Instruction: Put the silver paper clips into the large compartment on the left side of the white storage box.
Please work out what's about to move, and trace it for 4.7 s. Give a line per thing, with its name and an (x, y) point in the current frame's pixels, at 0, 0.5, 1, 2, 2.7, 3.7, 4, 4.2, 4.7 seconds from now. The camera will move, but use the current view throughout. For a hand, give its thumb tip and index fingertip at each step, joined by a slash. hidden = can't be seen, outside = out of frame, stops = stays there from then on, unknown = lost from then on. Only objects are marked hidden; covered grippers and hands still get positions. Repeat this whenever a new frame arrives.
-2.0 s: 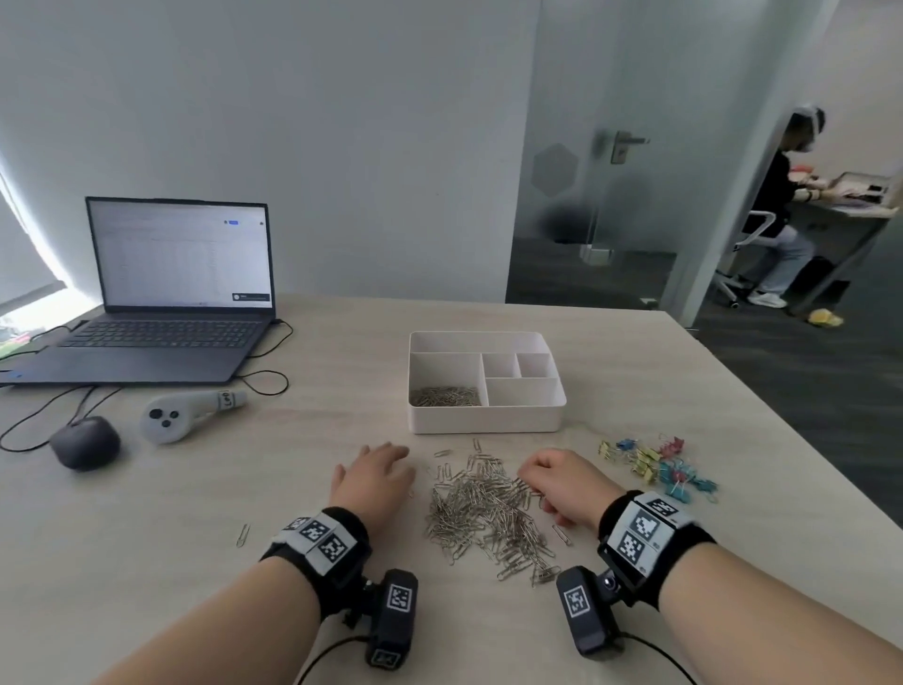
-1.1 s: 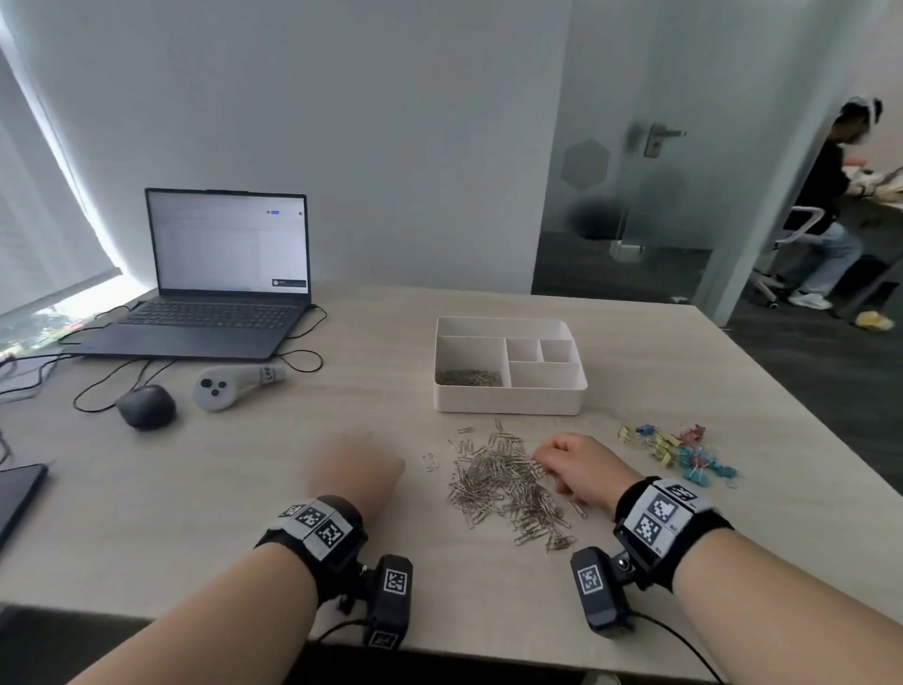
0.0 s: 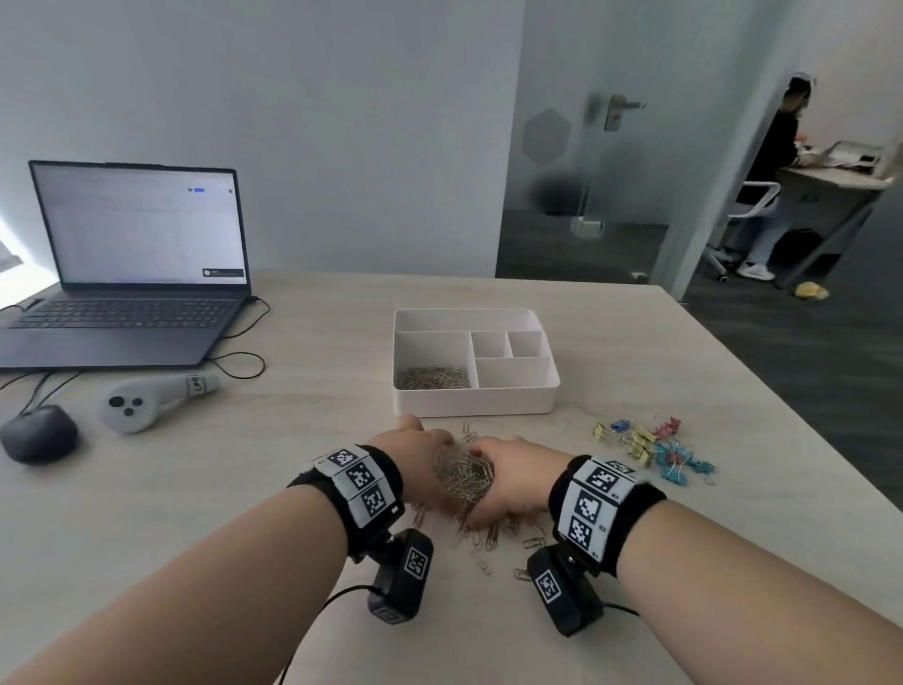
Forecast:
silver paper clips: (464, 476) (460, 453) (452, 416) (436, 366) (468, 488) (468, 501) (482, 525) stops
left hand: (462, 514)/(451, 444) (456, 472)/(457, 456) (444, 429)/(445, 423) (425, 356)/(437, 356) (451, 438)/(462, 442) (429, 480)/(452, 471) (444, 500)/(437, 459) (424, 550)/(427, 467) (453, 525)/(449, 470)
right hand: (469, 526)/(468, 445) (474, 473)/(461, 460) (470, 434)/(466, 427) (446, 358)/(438, 360) (481, 433)/(467, 441) (500, 486)/(472, 475) (511, 521)/(503, 469) (546, 576)/(516, 497) (513, 492)/(504, 457)

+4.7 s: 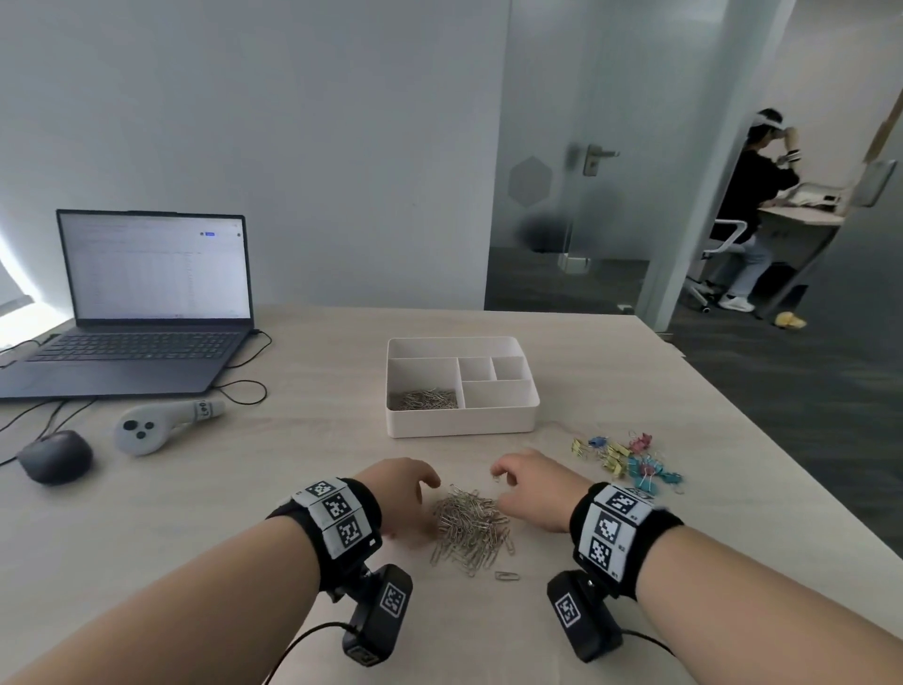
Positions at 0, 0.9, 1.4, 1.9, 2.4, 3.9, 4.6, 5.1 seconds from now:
silver paper clips: (470, 528) (466, 517) (456, 493) (456, 490) (444, 411) (455, 529) (465, 532) (455, 509)
left hand: (441, 531)/(439, 482) (461, 555)/(459, 494) (451, 511)/(451, 493) (444, 491)/(448, 486) (434, 421)/(429, 415) (411, 483)/(423, 473) (441, 565)/(431, 506) (447, 519)/(448, 517)
right hand: (496, 500)/(489, 469) (471, 555)/(463, 498) (469, 510)/(458, 499) (471, 497)/(466, 492) (465, 430)/(463, 420) (474, 493)/(454, 471) (485, 569)/(473, 497) (462, 536)/(462, 514)

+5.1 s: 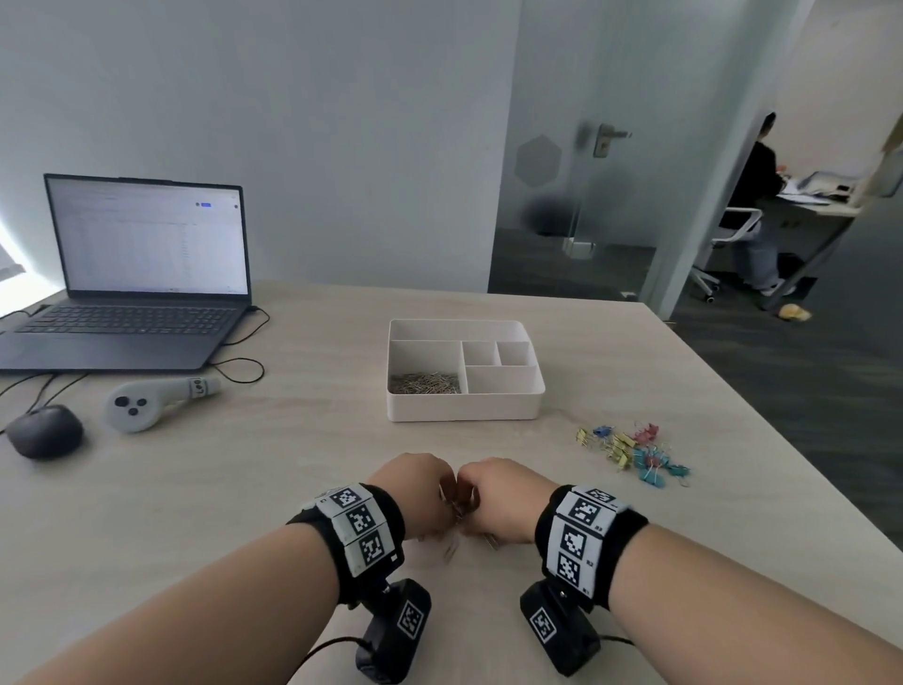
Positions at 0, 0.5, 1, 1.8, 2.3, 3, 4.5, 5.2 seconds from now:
silver paper clips: (457, 497) (458, 481) (445, 408) (438, 381) (458, 512) (464, 517) (460, 433) (441, 381)
left hand: (449, 508)/(450, 505) (445, 497)/(448, 499) (436, 419)/(438, 415) (428, 388)/(436, 391) (428, 456)/(432, 457) (451, 547)/(442, 501) (423, 442)/(425, 443) (422, 379)/(421, 391)
right hand: (464, 526)/(464, 502) (462, 502)/(461, 489) (454, 422)/(449, 414) (447, 381)/(444, 386) (486, 482)/(462, 472) (478, 540)/(469, 498) (466, 441)/(468, 440) (454, 381)/(447, 379)

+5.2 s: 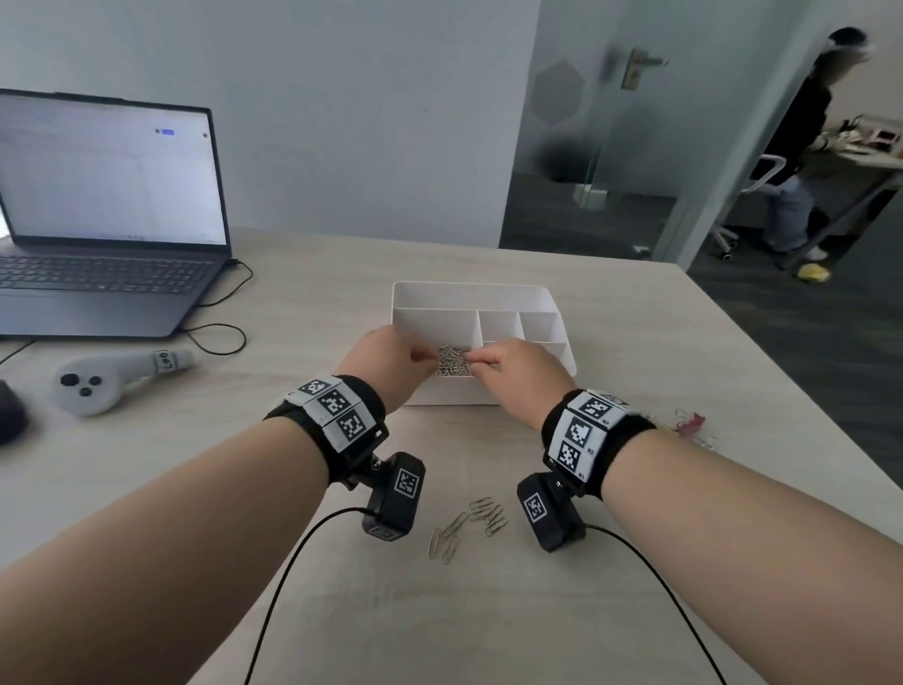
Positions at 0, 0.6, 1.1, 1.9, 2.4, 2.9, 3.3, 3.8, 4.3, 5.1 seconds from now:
silver paper clips: (453, 360) (476, 510) (465, 511) (453, 524) (466, 525) (468, 523) (471, 526) (472, 520) stops
left hand: (432, 359)/(430, 372) (462, 553)/(423, 518) (451, 520)/(450, 507) (426, 504)/(433, 505) (441, 552)/(440, 521) (440, 544)/(445, 536) (441, 544)/(444, 536) (441, 535)/(444, 534) (434, 522)/(438, 523) (431, 500)/(445, 489)
right hand: (470, 362)/(461, 358) (490, 535)/(478, 495) (490, 517)/(483, 509) (491, 528)/(488, 526) (499, 545)/(485, 508) (491, 544)/(493, 514) (495, 537)/(505, 508) (500, 523)/(501, 522) (498, 503)/(496, 500) (514, 506)/(498, 497)

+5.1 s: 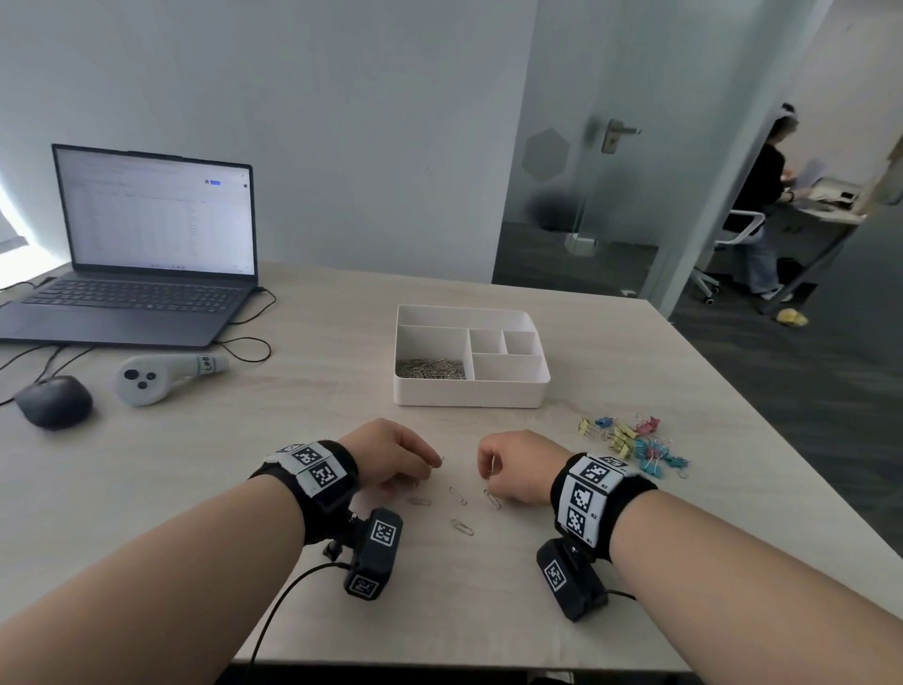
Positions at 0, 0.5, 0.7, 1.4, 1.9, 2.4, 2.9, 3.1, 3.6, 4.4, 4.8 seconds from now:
silver paper clips: (460, 493) (456, 495) (458, 495) (458, 498) (453, 492) hidden hidden hidden hidden (448, 364) (421, 409)
left hand: (426, 474)/(437, 465) (408, 486)/(414, 488) (407, 487)/(414, 488) (443, 478)/(451, 469) (423, 490)/(424, 484) (415, 490)/(414, 488) (463, 513)/(471, 510) (462, 526)/(472, 524) (450, 486)/(456, 479) (437, 351)/(439, 353) (436, 386)/(440, 388)
right hand: (495, 480)/(482, 475) (508, 491)/(497, 492) (503, 494)/(492, 495) (496, 492)/(489, 493) (465, 485)/(463, 479) (474, 484)/(462, 483) (482, 496)/(472, 481) (482, 496)/(473, 480) (484, 471)/(474, 465) (465, 347)/(462, 352) (499, 392)/(488, 389)

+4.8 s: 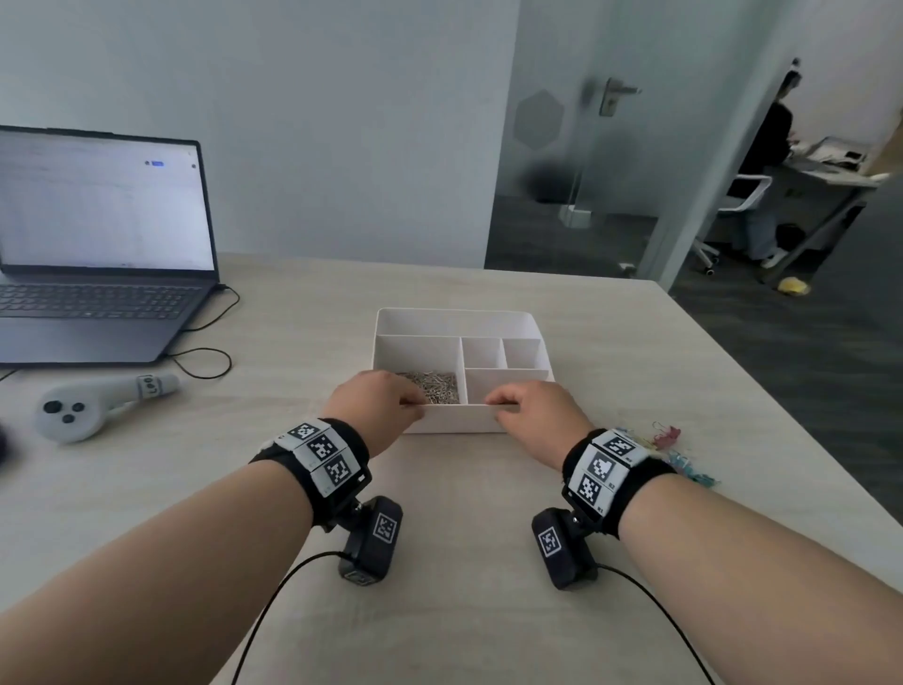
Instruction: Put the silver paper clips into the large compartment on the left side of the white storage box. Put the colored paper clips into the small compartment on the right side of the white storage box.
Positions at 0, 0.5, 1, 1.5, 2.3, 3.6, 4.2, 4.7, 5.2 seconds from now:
white storage box: (461, 370) (465, 410) stops
colored binder clips: (673, 453) (673, 453) (673, 453) (670, 464) (667, 467) (525, 425) (526, 435) (503, 442) (503, 442)
left hand: (422, 404)/(427, 406) (417, 452)/(423, 456) (541, 478)/(559, 475) (656, 485)/(653, 425) (644, 463)/(648, 449) (531, 433)/(526, 415) (523, 433)/(532, 424) (620, 471)/(637, 468) (654, 494)/(649, 445)
right hand: (496, 409)/(483, 405) (512, 461)/(487, 451) (645, 458)/(649, 431) (665, 497)/(683, 441) (677, 474)/(676, 464) (538, 417)/(537, 418) (544, 369)/(542, 396) (701, 428)/(684, 426) (649, 484)/(639, 443)

